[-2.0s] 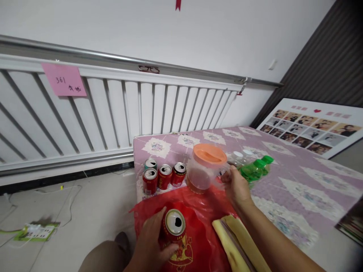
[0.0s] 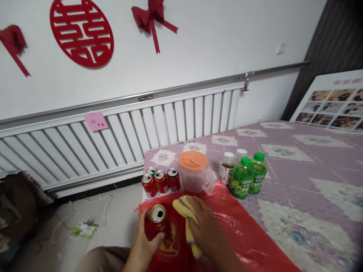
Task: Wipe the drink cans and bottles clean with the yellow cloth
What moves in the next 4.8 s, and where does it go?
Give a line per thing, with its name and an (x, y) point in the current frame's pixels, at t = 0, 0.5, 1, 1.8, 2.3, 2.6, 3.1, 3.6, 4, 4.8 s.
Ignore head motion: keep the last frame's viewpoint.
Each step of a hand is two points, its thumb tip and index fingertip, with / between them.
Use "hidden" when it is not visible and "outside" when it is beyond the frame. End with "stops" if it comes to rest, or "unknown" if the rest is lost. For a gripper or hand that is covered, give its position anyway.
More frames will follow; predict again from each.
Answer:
yellow cloth: (189, 221) (189, 226) (183, 228) (186, 229) (191, 231) (189, 227) (193, 231) (190, 228) stops
left hand: (159, 230)/(148, 209) (163, 227)/(153, 213) (167, 232)/(159, 215) (166, 236)/(160, 213) (164, 237)/(160, 210) (168, 234)/(159, 213) (164, 236)/(160, 212) (166, 234)/(160, 211) (164, 233)/(156, 209) (164, 236)/(161, 211)
right hand: (193, 217)/(185, 197) (193, 223)/(182, 205) (185, 228)/(178, 207) (188, 231)/(173, 216) (184, 229)/(174, 219) (184, 228)/(174, 215) (184, 230)/(174, 221) (185, 230)/(174, 217) stops

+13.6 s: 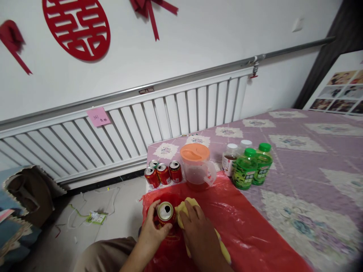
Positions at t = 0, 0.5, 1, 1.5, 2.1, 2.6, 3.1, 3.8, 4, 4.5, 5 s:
yellow cloth: (195, 222) (190, 218) (190, 221) (188, 219) (186, 217) (192, 223) (191, 221) (190, 221) (190, 221) (187, 215) (190, 220)
right hand: (187, 222)/(179, 209) (190, 231)/(178, 208) (195, 225)/(179, 209) (190, 224)/(177, 206) (189, 220)/(177, 206) (189, 221)/(177, 208) (188, 221)/(177, 206) (188, 221)/(177, 207) (188, 221)/(176, 207) (184, 219)/(175, 204) (184, 219)/(176, 206)

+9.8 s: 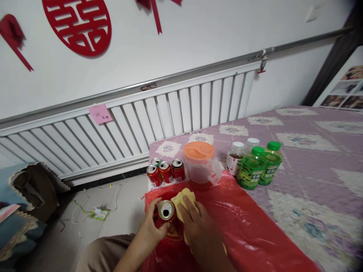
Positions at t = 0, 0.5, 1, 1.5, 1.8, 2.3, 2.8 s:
yellow cloth: (188, 214) (188, 213) (193, 218) (191, 219) (192, 220) (193, 221) (188, 213)

